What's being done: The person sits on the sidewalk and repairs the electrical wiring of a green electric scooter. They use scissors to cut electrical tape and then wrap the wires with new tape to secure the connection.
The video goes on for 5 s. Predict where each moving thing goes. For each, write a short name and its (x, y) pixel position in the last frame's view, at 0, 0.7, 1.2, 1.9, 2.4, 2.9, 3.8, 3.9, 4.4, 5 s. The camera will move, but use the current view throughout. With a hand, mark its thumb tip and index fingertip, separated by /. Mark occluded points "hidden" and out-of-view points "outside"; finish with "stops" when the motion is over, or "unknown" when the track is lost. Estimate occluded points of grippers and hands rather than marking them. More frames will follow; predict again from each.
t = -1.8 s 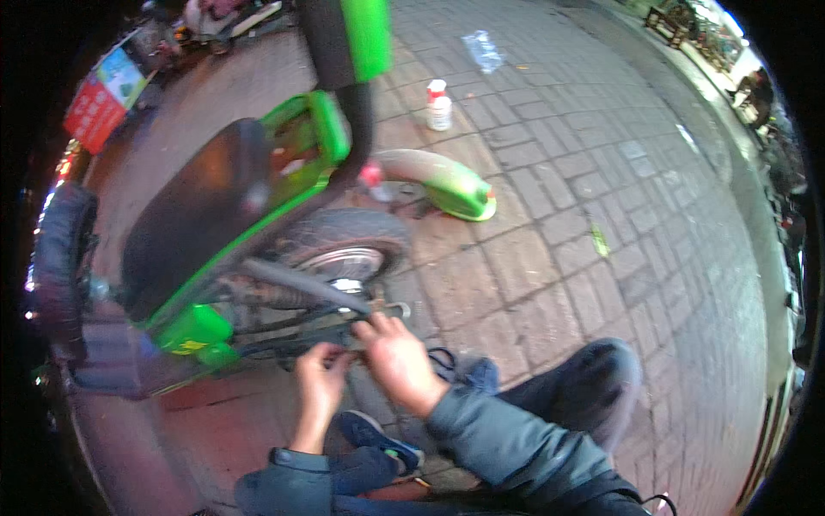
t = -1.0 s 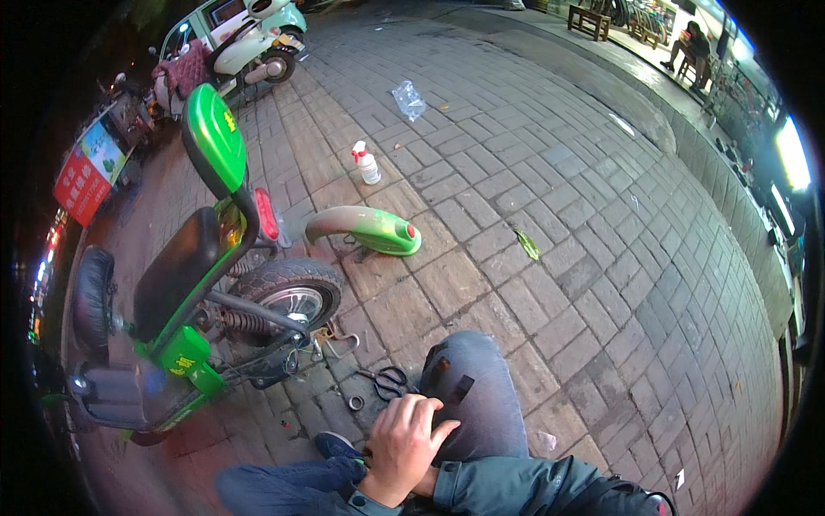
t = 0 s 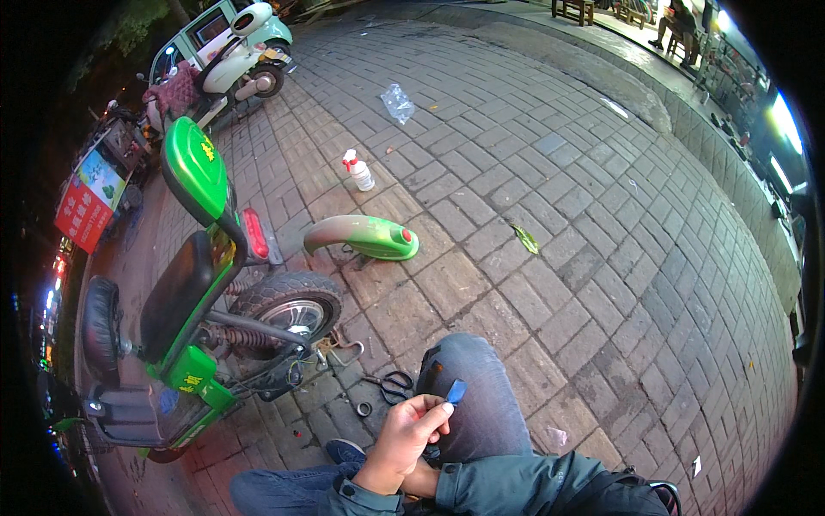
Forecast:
strip of black electrical tape: (455, 392) (364, 445) (339, 391) (312, 383) (303, 384) (307, 385) (319, 376) (317, 378) (306, 379) (301, 377)
left hand: (448, 405)/(449, 409) (334, 455)/(346, 448) (275, 399)/(267, 390) (300, 386)/(301, 380) (298, 382)/(297, 379) (301, 383)/(305, 386) (315, 377)/(312, 377) (314, 378)/(311, 376) (309, 383)/(307, 380) (309, 383)/(299, 379)
right hand: (373, 460)/(370, 453) (376, 396)/(348, 432) (342, 392)/(346, 397) (316, 386)/(321, 387) (305, 380)/(305, 383) (309, 381)/(312, 384) (316, 376)/(324, 383) (315, 374)/(323, 384) (310, 365)/(315, 363) (304, 373)/(306, 370)

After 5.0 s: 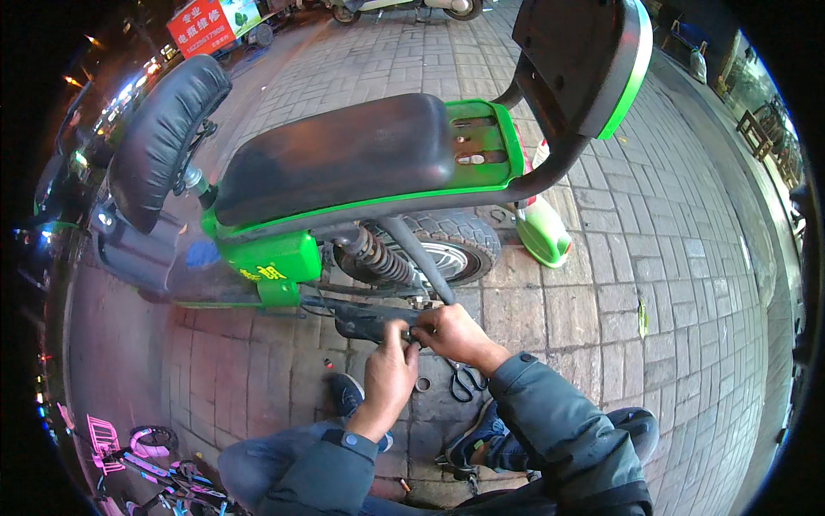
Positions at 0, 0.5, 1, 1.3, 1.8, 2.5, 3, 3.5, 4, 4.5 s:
left hand: (415, 346)/(406, 336) (420, 351)/(416, 351) (411, 347)/(417, 352) (411, 345)/(412, 350) (415, 351)/(404, 339) (411, 348)/(408, 352) (410, 352)/(404, 340) (407, 340)/(407, 350) (406, 346)/(402, 341) (412, 347)/(406, 341)
right hand: (417, 333)/(419, 329) (434, 341)/(424, 329) (426, 357)/(424, 341) (424, 354)/(418, 339) (420, 343)/(420, 335) (424, 348)/(420, 336) (419, 338)/(417, 329) (417, 342)/(419, 332) (414, 343)/(415, 333) (443, 396)/(443, 386)

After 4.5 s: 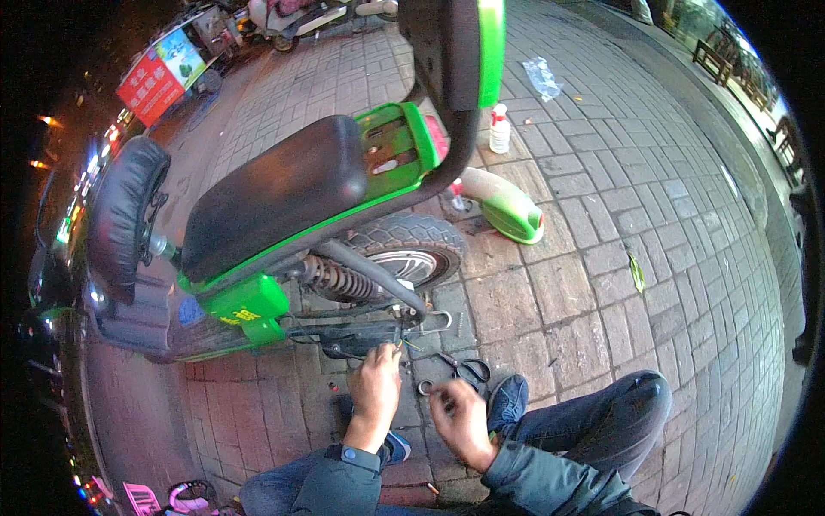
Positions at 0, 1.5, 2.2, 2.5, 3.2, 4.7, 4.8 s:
bundle of thin coloured scooter wires: (405, 344) (391, 362) (387, 354) (399, 353) (389, 345) stops
left hand: (397, 356)/(391, 351) (380, 371)/(385, 361) (367, 354)/(366, 350) (391, 369)/(392, 353) (374, 354)/(373, 354) (391, 355)/(390, 352) (391, 355)/(390, 351)
right hand: (435, 398)/(433, 388) (396, 376)/(400, 364) (398, 363)/(402, 361) (400, 362)/(407, 358) (408, 335)/(412, 332) (400, 360)/(401, 354) (400, 360)/(401, 354)

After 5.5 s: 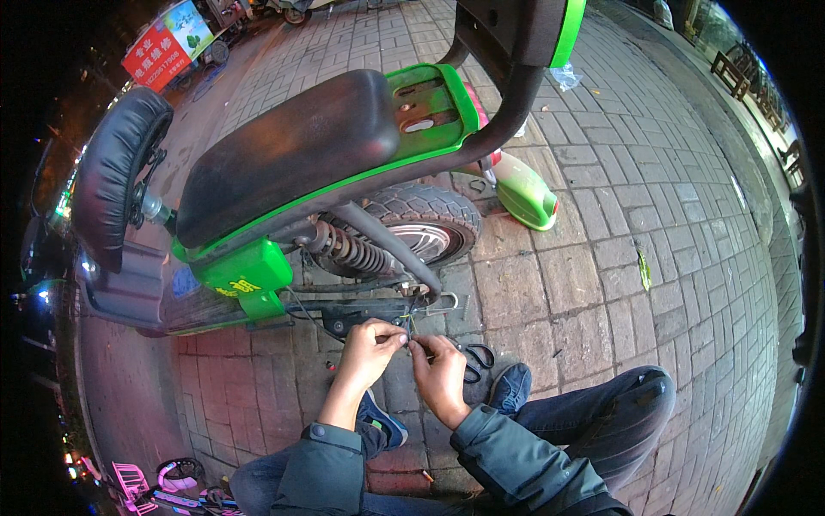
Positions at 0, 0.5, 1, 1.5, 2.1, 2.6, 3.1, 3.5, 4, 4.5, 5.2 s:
right hand: (413, 344)/(414, 340) (417, 333)/(414, 338) (424, 354)/(414, 333) (414, 349)/(413, 337) (414, 344)/(411, 345) (416, 346)/(416, 342) (413, 346)/(420, 335) (414, 343)/(417, 339) (416, 341)/(421, 339) (426, 328)/(418, 346) (412, 318)/(407, 326)

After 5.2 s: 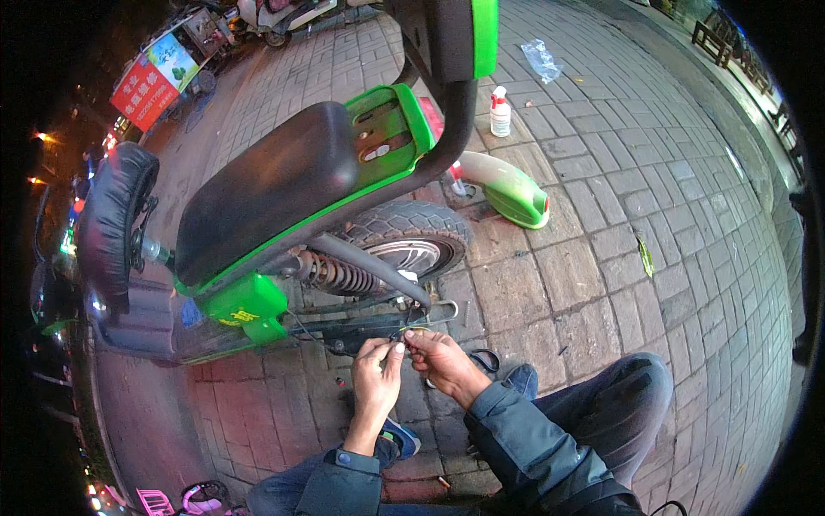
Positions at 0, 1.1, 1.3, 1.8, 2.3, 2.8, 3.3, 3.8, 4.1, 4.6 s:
strip of black electrical tape: (624, 379) (624, 379) (624, 379) (624, 379) (609, 416) (623, 424) (490, 450) (409, 351) (399, 347) (400, 348)
left hand: (401, 346)/(396, 344) (396, 349)/(393, 348) (394, 344)/(393, 345) (530, 405)/(519, 391) (563, 405)/(558, 408) (530, 398)/(542, 398) (448, 414)/(462, 415) (391, 351)/(386, 341) stops
right hand: (408, 332)/(405, 340) (406, 338)/(399, 350) (418, 355)/(402, 363) (460, 415)/(444, 423) (419, 423)/(411, 419) (500, 394)/(489, 386) (479, 416)/(480, 404) (415, 348)/(421, 359) (406, 347)/(410, 354) (402, 350)/(399, 348)

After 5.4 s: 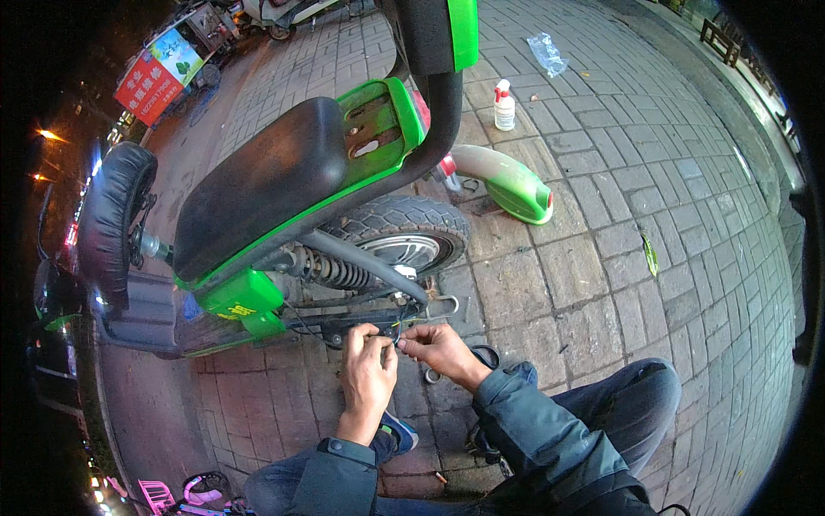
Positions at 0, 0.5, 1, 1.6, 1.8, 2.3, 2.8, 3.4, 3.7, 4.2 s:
right hand: (399, 346)/(397, 345) (402, 349)/(402, 346) (403, 349)/(404, 346) (404, 349)/(409, 361) (407, 340)/(409, 356) (397, 342)/(393, 340) (399, 333)/(395, 339) (400, 342)/(398, 345) (401, 346)/(403, 351) (407, 334)/(400, 342)

